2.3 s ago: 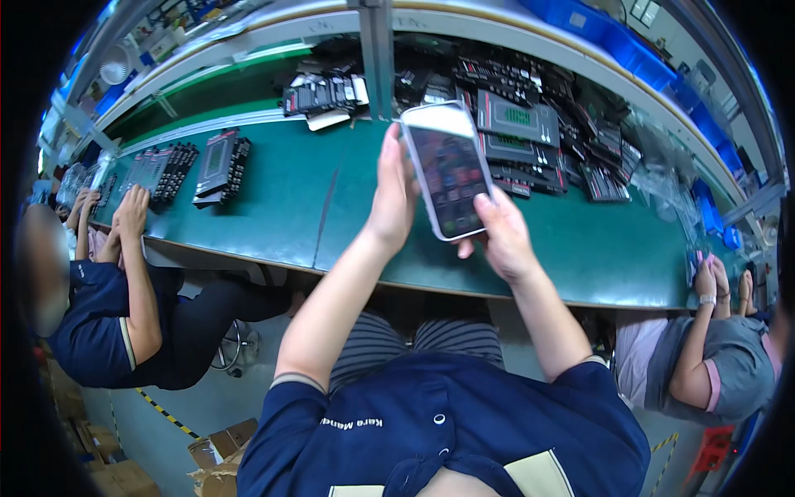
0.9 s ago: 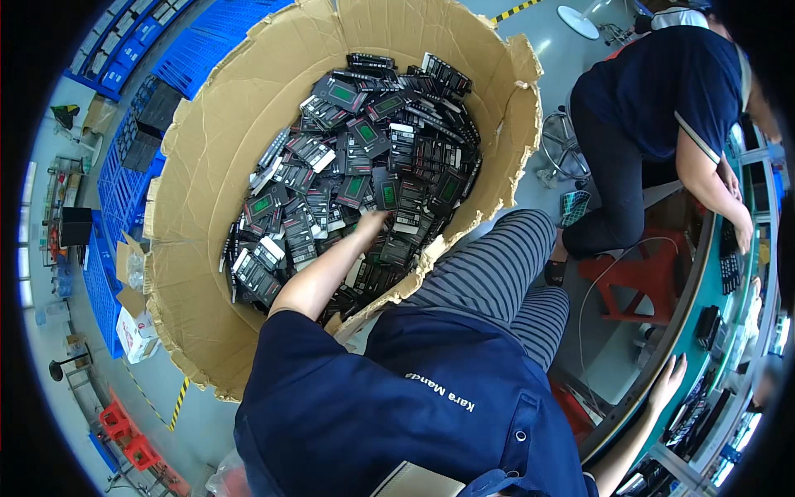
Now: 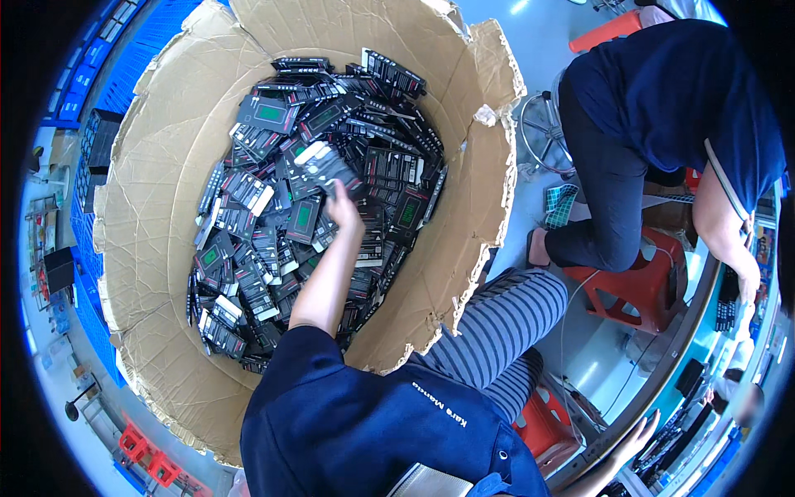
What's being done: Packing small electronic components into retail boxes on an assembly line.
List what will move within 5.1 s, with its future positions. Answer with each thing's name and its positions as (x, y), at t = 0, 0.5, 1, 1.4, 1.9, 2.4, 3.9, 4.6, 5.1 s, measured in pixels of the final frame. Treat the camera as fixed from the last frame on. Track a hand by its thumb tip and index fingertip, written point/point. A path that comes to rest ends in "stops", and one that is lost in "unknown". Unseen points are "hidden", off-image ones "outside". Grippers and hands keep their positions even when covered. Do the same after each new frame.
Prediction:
bunch of black retail boxes: (323, 165) (382, 154) (386, 194) (399, 202) (338, 214) (348, 210) (428, 284) outside outside
left hand: (342, 178)/(346, 185) (382, 160)/(358, 170) (377, 197)/(351, 170) (410, 208)/(379, 194) (340, 219)/(339, 206) (353, 230)/(328, 200) (330, 372)/(372, 273) outside outside/(631, 487)

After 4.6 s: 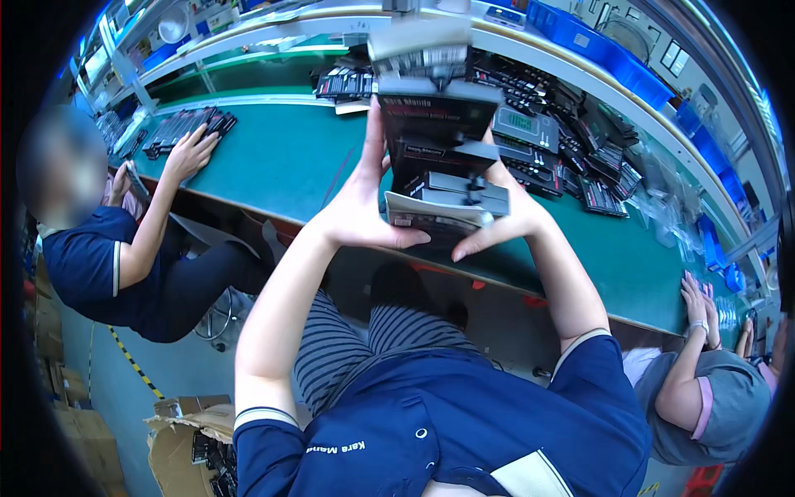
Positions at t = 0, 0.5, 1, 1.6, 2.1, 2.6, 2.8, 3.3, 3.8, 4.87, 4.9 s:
bunch of black retail boxes: (435, 155) (416, 159) (435, 117) hidden hidden hidden hidden hidden hidden hidden hidden
bunch of black retail boxes: hidden hidden hidden hidden hidden hidden hidden (280, 467) (280, 476) (254, 492) (248, 493)
left hand: (418, 243)/(361, 104) (398, 207)/(377, 111) (262, 271)/(237, 229) (314, 455)/(321, 455) (310, 471)/(277, 470) (287, 465)/(265, 460) (299, 462)/(274, 465) (293, 463)/(270, 464) (287, 473)/(276, 472) (281, 493)/(255, 489) (278, 494)/(250, 489)
right hand: (454, 261)/(470, 115) (427, 209)/(443, 104) (438, 143)/(425, 87) (340, 204)/(305, 176) (325, 192)/(291, 163) (330, 184)/(295, 159) (329, 183)/(294, 157) (329, 182)/(294, 157) (329, 179)/(295, 155) (316, 188)/(286, 168) (314, 190)/(285, 170)

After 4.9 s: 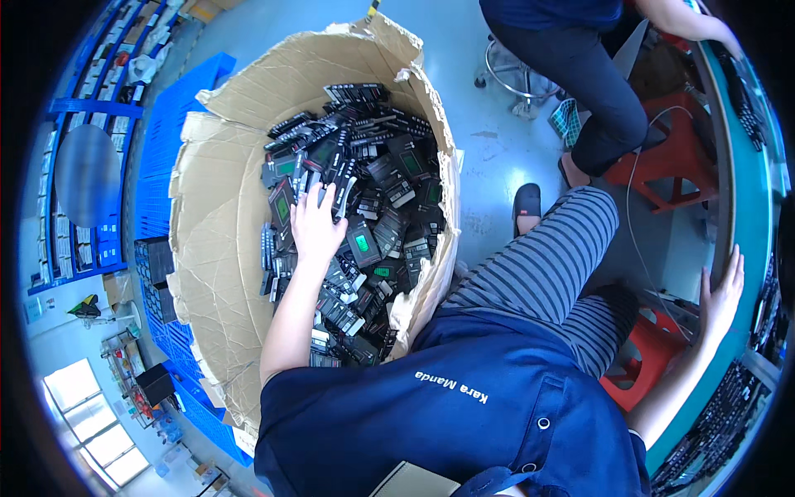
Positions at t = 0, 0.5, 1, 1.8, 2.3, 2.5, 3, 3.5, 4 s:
bunch of black retail boxes: (323, 181) (721, 315) outside (682, 482) (696, 468) (702, 459) hidden hidden hidden
black retail box with green battery logo: hidden hidden hidden hidden hidden outside (624, 478) (666, 424) (664, 424)
clear plastic tray with pink component: hidden hidden outside outside outside outside outside outside (638, 476)
left hand: (340, 221)/(331, 185) (632, 369)/(694, 355) outside (670, 483)/outside (685, 469)/(684, 496) (679, 471)/outside (608, 453)/(624, 471) (672, 426)/(690, 420) (648, 426)/(674, 425)
right hand: (714, 268)/(737, 245) (677, 317)/(701, 308) (617, 471)/(628, 471) (659, 484)/outside (665, 491)/(675, 494) outside outside outside (623, 462)/(636, 466)

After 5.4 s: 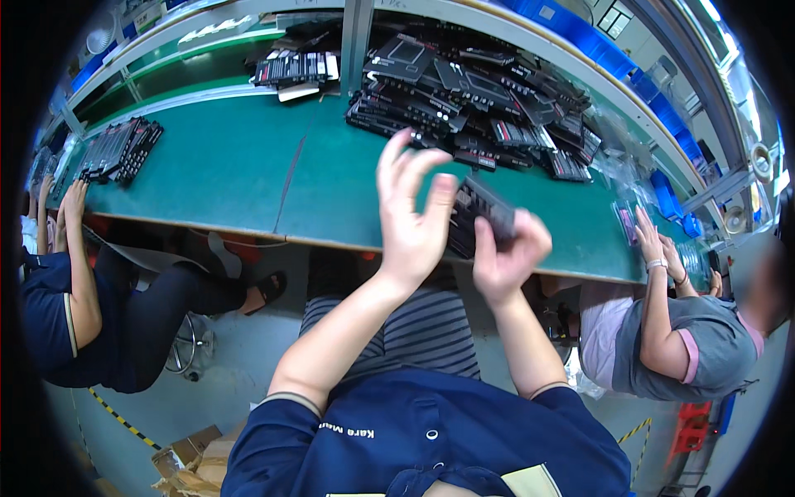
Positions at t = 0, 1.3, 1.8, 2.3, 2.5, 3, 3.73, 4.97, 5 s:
black retail box with green battery logo: (478, 217) (300, 180) stops
black retail box with green battery logo: hidden (435, 211) (430, 210) (438, 224) (442, 221) (444, 223) (447, 237) (449, 186) (449, 186)
clear plastic tray with pink component: (627, 224) (627, 224) (627, 224) (571, 219) (556, 219) (538, 221) hidden hidden hidden
left hand: (449, 181)/(423, 155) (443, 242)/(448, 185) (447, 249)/(464, 203) (456, 249)/(469, 211) (458, 247)/(458, 192) (458, 249)/(463, 197) (458, 269)/(478, 212) (457, 192)/(416, 167) (458, 191)/(416, 168)
right hand: (470, 224)/(500, 223) (552, 235)/(559, 220) (530, 239)/(534, 222) (561, 223)/(568, 202) (553, 228)/(554, 209) (531, 222)/(537, 194) (468, 201)/(469, 197) (435, 203)/(486, 182) (435, 203)/(486, 182)

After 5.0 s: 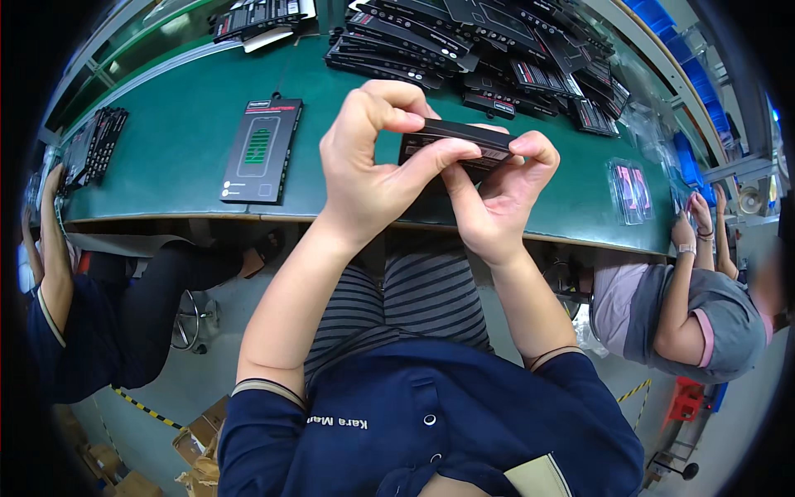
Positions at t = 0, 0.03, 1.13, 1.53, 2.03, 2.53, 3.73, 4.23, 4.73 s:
black retail box with green battery logo: (455, 147) (454, 147) (263, 154) (246, 135) (239, 141) (239, 141) (239, 141) (239, 141) hidden
black retail box with green battery logo: hidden hidden outside (438, 89) (443, 187) (434, 161) (463, 142) (457, 151) (268, 127)
clear plastic tray with pink component: (624, 190) (624, 190) (624, 190) (624, 190) (610, 180) (597, 165) hidden hidden hidden
left hand: (466, 151)/(406, 121) (467, 149)/(407, 122) (262, 150)/(237, 110) (307, 175)/(285, 90) (420, 191)/(434, 156) (432, 201)/(443, 130) (489, 181)/(438, 103) (456, 116)/(431, 98) (261, 125)/(235, 88)
right hand: (436, 164)/(505, 139) (436, 164)/(506, 139) (461, 51)/(485, 30) (476, 146)/(462, 124) (601, 185)/(613, 168) (592, 170)/(593, 146) (504, 127)/(471, 103) (505, 130)/(516, 120) (449, 104)/(458, 92)

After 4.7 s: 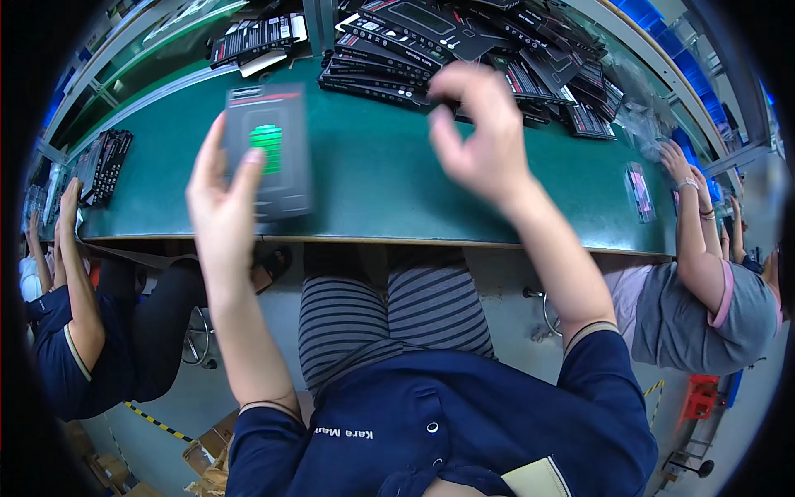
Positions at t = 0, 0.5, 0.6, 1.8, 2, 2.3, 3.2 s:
black retail box with green battery logo: (267, 153) (239, 168) stops
black retail box with green battery logo: hidden (404, 210) (409, 216) (424, 200) (437, 194) (437, 161) (323, 153)
clear plastic tray with pink component: (641, 193) (641, 193) (637, 193) (493, 210) hidden hidden hidden
left hand: (260, 151)/(234, 117) (397, 255)/(417, 192) (394, 253)/(418, 197) (441, 235)/(444, 167) (460, 228)/(468, 146) (454, 149)/(404, 113) (294, 173)/(263, 129)
right hand: (436, 122)/(442, 109) (598, 145)/(598, 134) (623, 160)/(626, 148) (475, 212)/(486, 165) (481, 184)/(491, 113) (490, 146)/(466, 116) (379, 250)/(398, 241)

